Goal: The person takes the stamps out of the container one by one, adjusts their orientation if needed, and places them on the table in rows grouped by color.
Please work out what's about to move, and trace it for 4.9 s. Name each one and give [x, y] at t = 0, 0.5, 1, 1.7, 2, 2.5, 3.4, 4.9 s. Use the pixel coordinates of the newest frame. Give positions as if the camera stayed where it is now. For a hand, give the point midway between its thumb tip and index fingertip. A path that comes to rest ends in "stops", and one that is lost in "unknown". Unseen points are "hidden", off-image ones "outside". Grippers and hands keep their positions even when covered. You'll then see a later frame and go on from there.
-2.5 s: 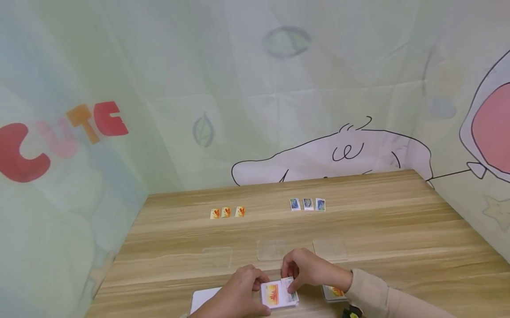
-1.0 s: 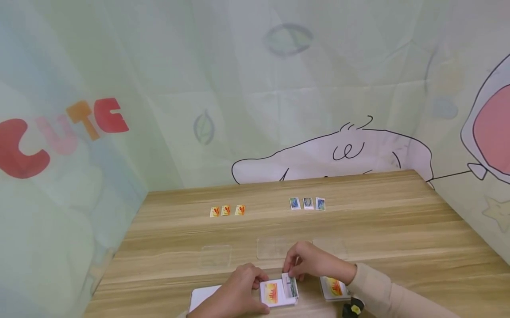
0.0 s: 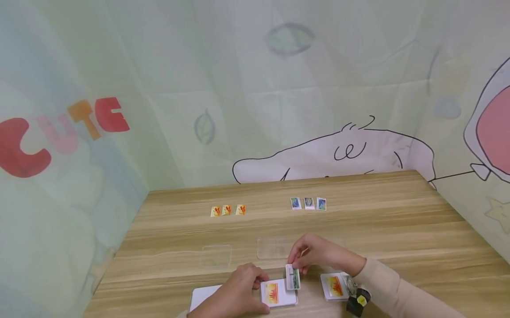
green and white landscape stamp: [293, 277] [296, 269] [301, 264] [305, 254] [308, 251] [316, 245] [323, 238] [334, 220]
right hand: [281, 263] [285, 255] [290, 250] [295, 242] [297, 239] [304, 233] [312, 227] [324, 211]

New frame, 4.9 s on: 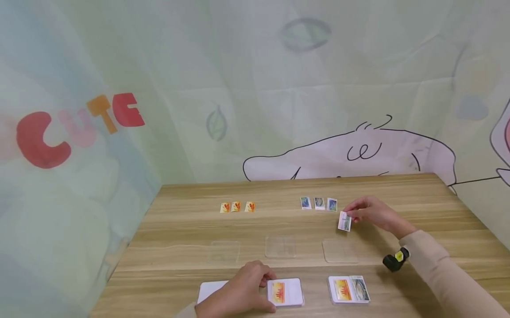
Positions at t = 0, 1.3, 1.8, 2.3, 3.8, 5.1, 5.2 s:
green and white landscape stamp: [345, 222] [350, 211] [350, 208] stops
right hand: [334, 212] [339, 202] [338, 199] stops

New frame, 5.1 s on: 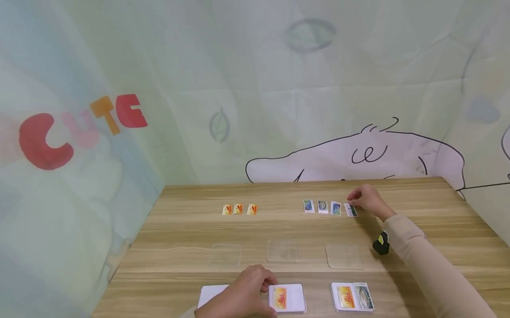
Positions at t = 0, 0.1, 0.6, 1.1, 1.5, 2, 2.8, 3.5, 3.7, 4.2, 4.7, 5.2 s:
right hand: [338, 201] [339, 201] [338, 200] [339, 200] [339, 201] [336, 204] [331, 207] [321, 214] [319, 215] [310, 221] [305, 224] [300, 228]

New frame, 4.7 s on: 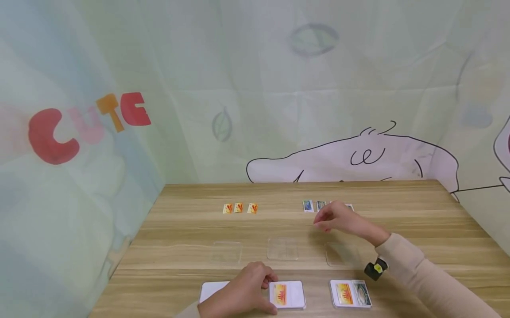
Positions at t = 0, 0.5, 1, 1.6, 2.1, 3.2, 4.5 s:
right hand: [305, 223] [300, 227] [295, 232] [289, 239] [284, 246] [277, 264] [274, 274]

